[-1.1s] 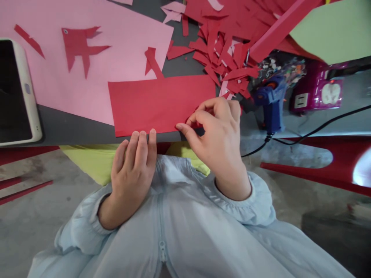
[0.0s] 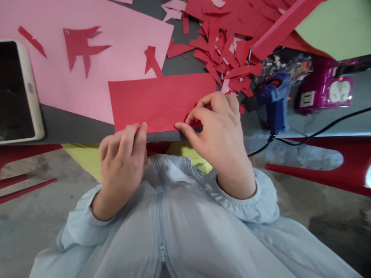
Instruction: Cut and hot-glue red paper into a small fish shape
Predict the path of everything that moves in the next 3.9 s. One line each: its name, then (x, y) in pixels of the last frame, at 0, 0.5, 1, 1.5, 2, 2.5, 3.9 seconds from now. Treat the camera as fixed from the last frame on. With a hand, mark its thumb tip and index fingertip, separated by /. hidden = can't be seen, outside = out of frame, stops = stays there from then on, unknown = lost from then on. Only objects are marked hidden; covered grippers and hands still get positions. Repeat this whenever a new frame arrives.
left hand: (142, 144)/(149, 125) (139, 127)/(137, 132) (139, 126)/(136, 133) (138, 125)/(133, 132) (138, 126)/(139, 126) (163, 147)/(180, 131) (112, 156)/(127, 135)

